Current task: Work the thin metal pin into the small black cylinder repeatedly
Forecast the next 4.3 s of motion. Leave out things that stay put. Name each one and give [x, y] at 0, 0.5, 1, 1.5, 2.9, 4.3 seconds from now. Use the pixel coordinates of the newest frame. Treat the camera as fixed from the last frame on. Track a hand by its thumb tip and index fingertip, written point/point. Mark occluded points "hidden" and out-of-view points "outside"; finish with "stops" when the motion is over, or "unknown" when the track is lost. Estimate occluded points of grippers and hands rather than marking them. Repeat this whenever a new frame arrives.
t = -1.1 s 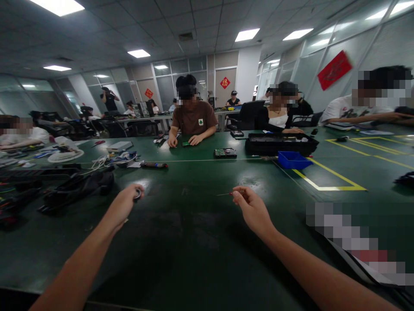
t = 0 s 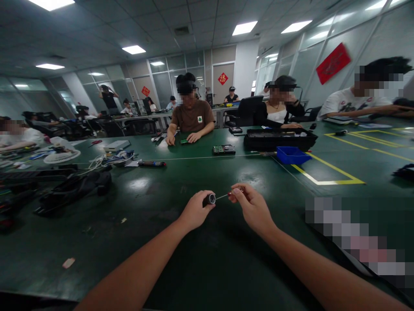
small black cylinder: [209, 200] [209, 199] [209, 200] [208, 198] [208, 199] [214, 208]
left hand: [213, 204]/[216, 196] [214, 204]/[216, 194] [214, 205]/[216, 194] [212, 203]/[214, 193] [214, 206]/[215, 194] [220, 211]/[221, 206]
right hand: [234, 188]/[231, 189] [233, 187]/[233, 193] [235, 188]/[232, 194] [235, 186]/[233, 189] [239, 186]/[235, 189] [242, 185]/[238, 188]

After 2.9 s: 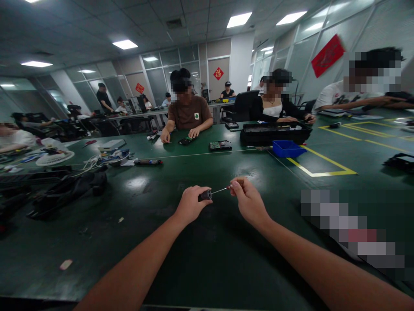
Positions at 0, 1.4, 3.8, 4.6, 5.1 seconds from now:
small black cylinder: [205, 195] [211, 204] hidden hidden [107, 188]
left hand: [211, 201]/[212, 190] [216, 206]/[218, 201] unknown

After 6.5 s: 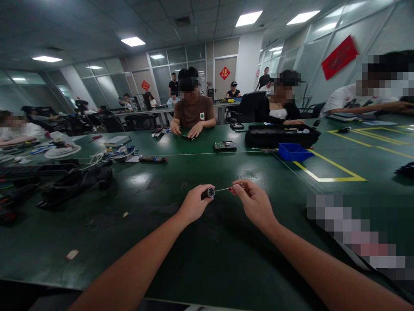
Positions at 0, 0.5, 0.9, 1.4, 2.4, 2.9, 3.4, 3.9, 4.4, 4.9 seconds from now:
thin metal pin tool with red handle: [229, 188] [230, 188] [229, 188] [230, 190] [234, 185] [232, 187] [231, 187] [234, 187] [236, 187] [236, 184]
right hand: [234, 184]/[231, 185] [234, 183]/[232, 186] [233, 184]/[232, 185] [235, 185]/[232, 187] [242, 179]/[239, 183] [237, 181]/[233, 185] [237, 182]/[233, 184] [244, 180]/[239, 183] stops

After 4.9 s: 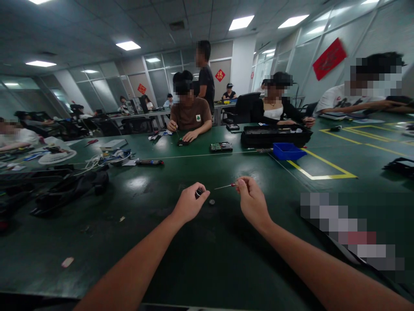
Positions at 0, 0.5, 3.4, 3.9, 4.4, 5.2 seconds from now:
thin metal pin tool with red handle: [232, 185] [231, 185] [229, 186] [229, 187] [227, 191] [230, 195]
small black cylinder: [199, 193] [209, 201] hidden hidden hidden [211, 201]
left hand: [208, 192]/[207, 193] [213, 203]/[214, 201] unknown
right hand: [240, 179]/[236, 181] [240, 179]/[237, 181] [237, 180]/[233, 182] [236, 181]/[233, 183] [232, 181]/[230, 187] [233, 181]/[231, 187]

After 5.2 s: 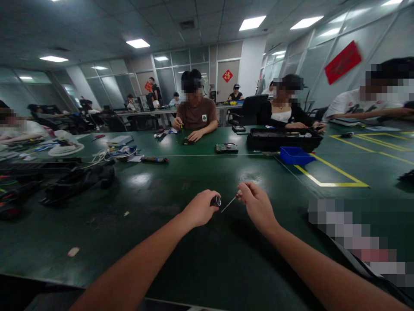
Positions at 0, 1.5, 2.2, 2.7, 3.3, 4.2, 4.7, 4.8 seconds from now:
thin metal pin tool with red handle: [235, 197] [233, 192] stops
small black cylinder: [215, 201] [211, 197] [211, 194] [211, 196] [211, 195] [212, 197] [212, 192] [211, 193]
left hand: [217, 209]/[221, 200] [215, 202]/[220, 191] [215, 200]/[218, 188] [215, 202]/[220, 190] [214, 201]/[219, 189] [216, 203]/[219, 189] [216, 198]/[219, 186] [215, 198]/[219, 186]

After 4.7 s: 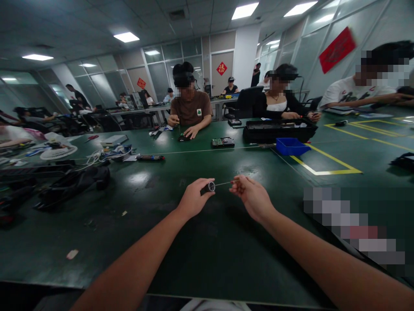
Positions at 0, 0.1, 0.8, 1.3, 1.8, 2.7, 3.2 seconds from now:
small black cylinder: [208, 187] [208, 188] [209, 190] [210, 191] [209, 192] [199, 180] [208, 191]
left hand: [212, 193]/[215, 181] [212, 193]/[215, 180] [213, 195]/[217, 183] [214, 196]/[218, 184] [214, 197]/[217, 186] [209, 177]/[208, 181] [216, 193]/[212, 191]

